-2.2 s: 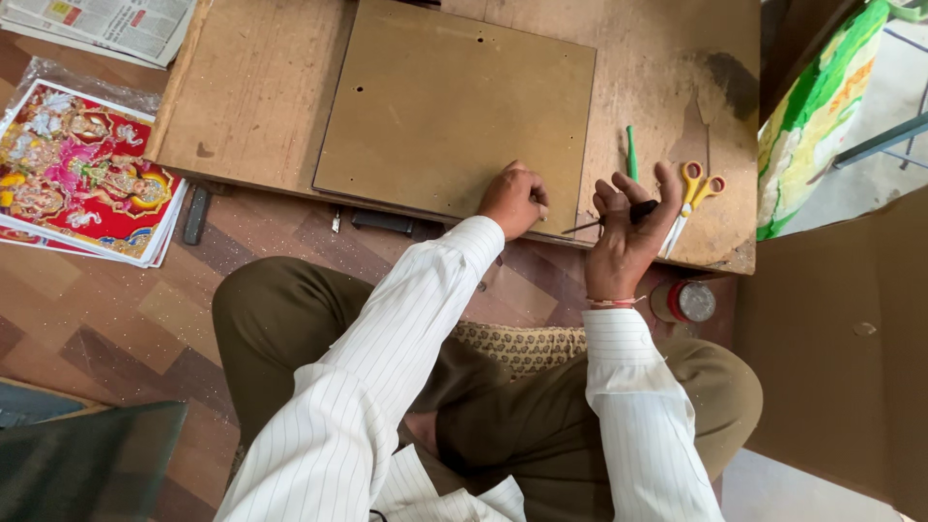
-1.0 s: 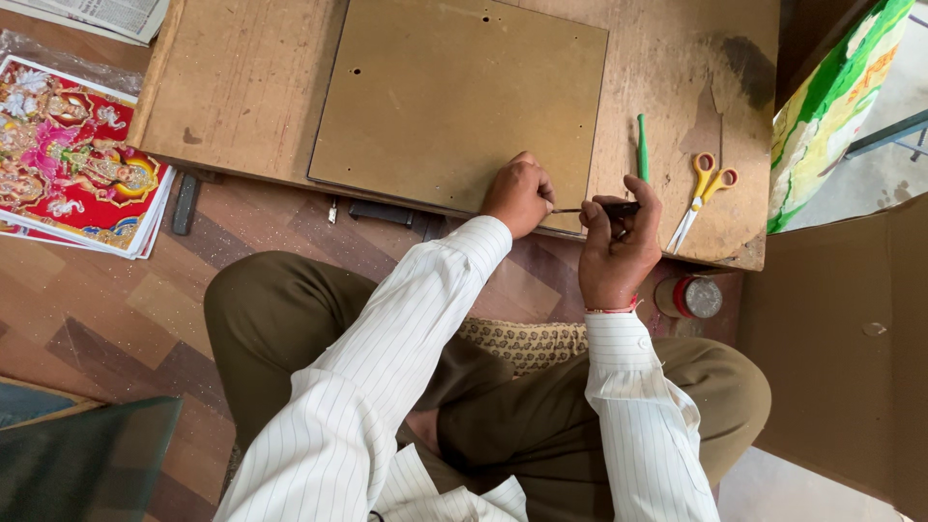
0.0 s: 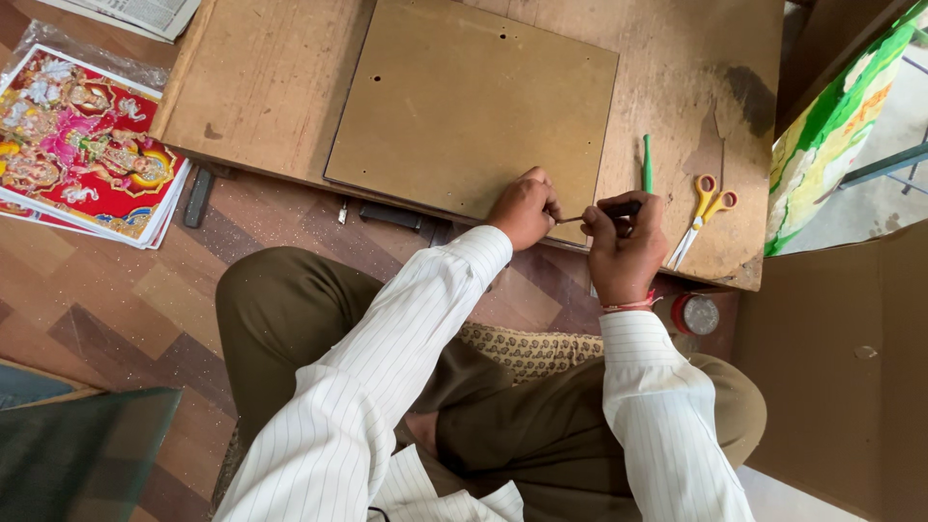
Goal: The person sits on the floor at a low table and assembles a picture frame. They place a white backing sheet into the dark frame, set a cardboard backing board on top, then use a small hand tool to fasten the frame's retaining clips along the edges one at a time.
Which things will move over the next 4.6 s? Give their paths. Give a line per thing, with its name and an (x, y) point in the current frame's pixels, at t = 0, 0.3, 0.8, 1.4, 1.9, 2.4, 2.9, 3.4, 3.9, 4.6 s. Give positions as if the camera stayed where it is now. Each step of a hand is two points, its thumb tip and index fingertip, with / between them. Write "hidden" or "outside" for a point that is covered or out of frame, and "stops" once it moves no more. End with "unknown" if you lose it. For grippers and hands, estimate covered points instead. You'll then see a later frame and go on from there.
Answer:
black-handled screwdriver: (603, 213) (606, 211) (600, 209) (607, 211) (607, 208) (609, 206) (607, 199) (613, 213) (598, 220) (603, 255)
left hand: (547, 217)/(555, 217) (548, 218)/(556, 218) (550, 220)/(556, 221) (545, 217)/(556, 219) (546, 220)/(555, 221) (562, 221)/(572, 214) (572, 221)/(570, 213) (539, 211)/(557, 209) (542, 218)/(550, 218) (553, 221)/(553, 227)
right hand: (596, 206)/(617, 202) (599, 209)/(629, 176) (597, 213)/(615, 181) (599, 208)/(628, 188) (607, 207)/(621, 189) (599, 199)/(624, 192) (605, 193)/(622, 179) (620, 208)/(640, 180) (606, 222)/(616, 198) (608, 262)/(600, 245)

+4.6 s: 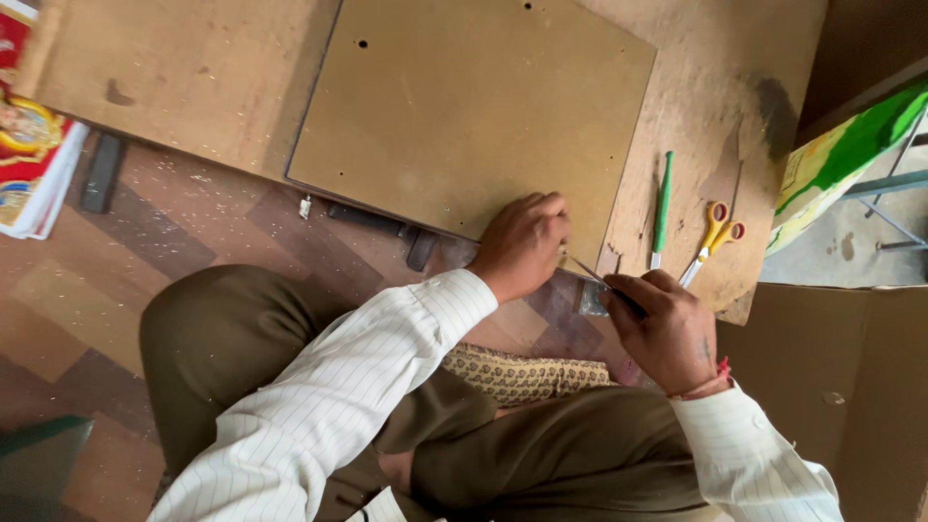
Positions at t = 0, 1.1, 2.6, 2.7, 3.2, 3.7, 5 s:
black-handled screwdriver: (609, 289) (609, 270) (613, 268) (619, 269) (610, 261) stops
right hand: (614, 297)/(607, 277) (622, 274)/(607, 278) (615, 264)/(609, 261) (614, 271)/(611, 257) (633, 263)/(616, 265) (620, 268)/(612, 259) (618, 276)/(601, 261)

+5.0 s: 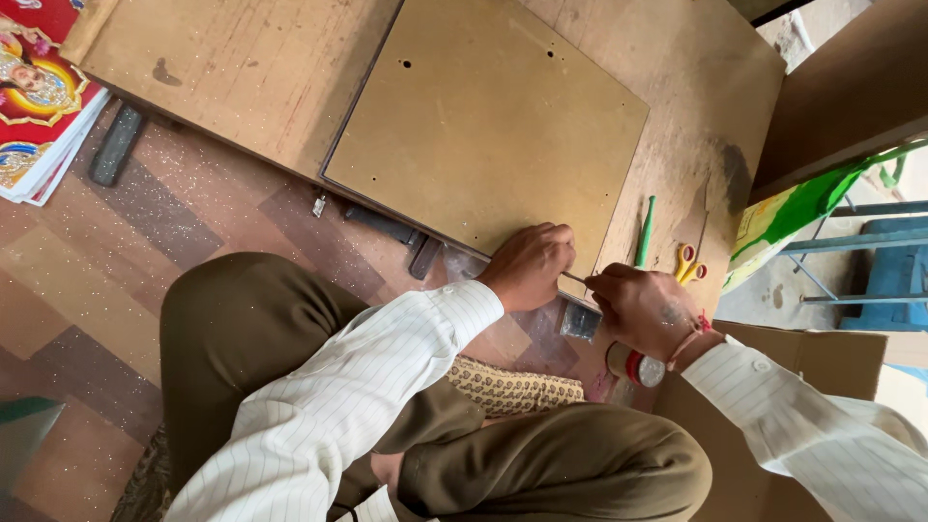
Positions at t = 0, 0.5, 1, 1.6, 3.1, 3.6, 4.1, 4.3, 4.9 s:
picture frame with brown backing board: (487, 138) (487, 138) (487, 138) (487, 138) hidden (498, 125) (525, 131) (537, 139) (540, 139)
black-handled screwdriver: (590, 284) (591, 284) (591, 283) (594, 283) (611, 264) (669, 272) (566, 207) (559, 220) (559, 220)
right hand: (601, 302)/(586, 287) (598, 293)/(590, 284) (593, 288)/(595, 276) (600, 280)/(594, 282) (581, 256)/(589, 257) (638, 261)/(640, 259) (549, 212)/(559, 189) (590, 257)/(597, 250) (467, 264)/(474, 258)

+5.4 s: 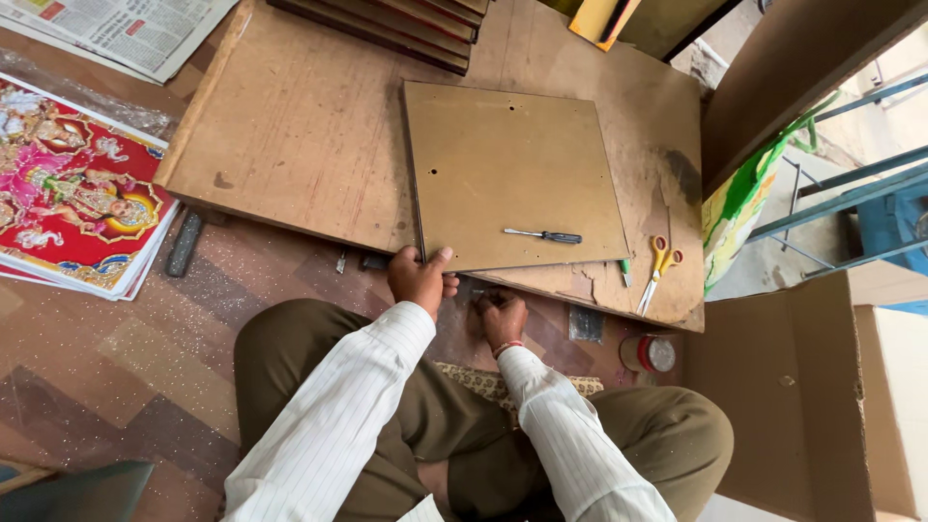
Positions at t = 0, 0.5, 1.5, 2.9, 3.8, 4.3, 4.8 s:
left hand: (447, 250)/(438, 257) (447, 246)/(440, 254) (427, 249)/(419, 251) (426, 252)/(420, 251) (446, 244)/(439, 240) (446, 251)/(440, 245) (436, 244)/(437, 238)
right hand: (481, 299)/(486, 294) (476, 290)/(480, 284) (460, 293)/(460, 289) (449, 254)/(446, 248) (466, 259)/(467, 248) (461, 262)/(463, 251) (552, 241)/(562, 224)

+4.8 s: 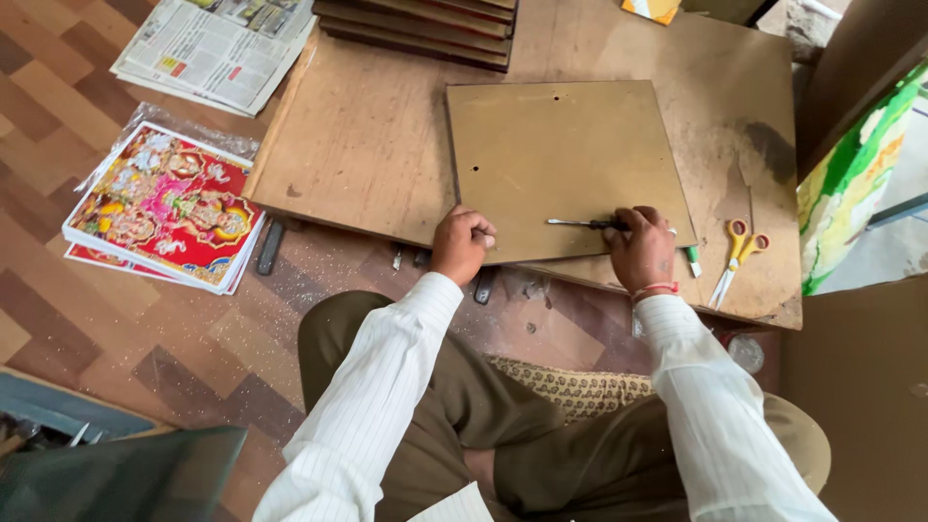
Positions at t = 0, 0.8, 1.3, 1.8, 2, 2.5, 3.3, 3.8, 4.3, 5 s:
black-handled screwdriver: (594, 223) (543, 237) (521, 228) (521, 228) (522, 226) stops
left hand: (489, 240)/(489, 234) (496, 245)/(496, 239) (494, 245)/(500, 243) stops
right hand: (611, 231)/(621, 213) (544, 238)/(561, 196) (526, 230)/(536, 183) (525, 231)/(530, 187) (524, 231)/(528, 190) (524, 229)/(526, 191) (520, 232)/(535, 194) (512, 229)/(534, 188) (514, 224)/(524, 185) (520, 220)/(543, 179)

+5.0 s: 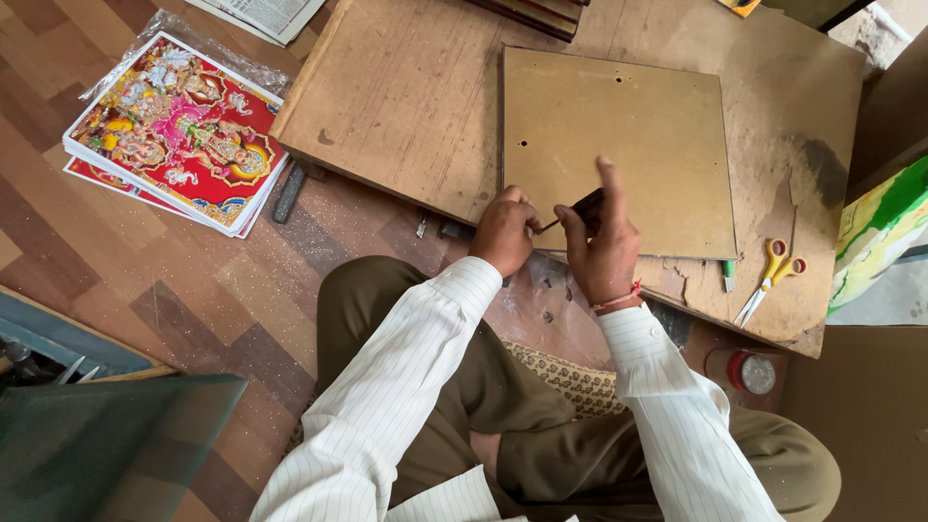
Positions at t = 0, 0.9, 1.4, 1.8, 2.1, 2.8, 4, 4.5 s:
black-handled screwdriver: (574, 210) (567, 214) (569, 210) (563, 216) (568, 212) (563, 220) (580, 205) (654, 251)
right hand: (564, 208)/(600, 168) (551, 211)/(573, 177) (554, 209)/(581, 194) (560, 215)/(575, 172) (557, 209)/(579, 170) (560, 221)/(571, 187) (558, 202)/(588, 200) (630, 244)/(628, 249)

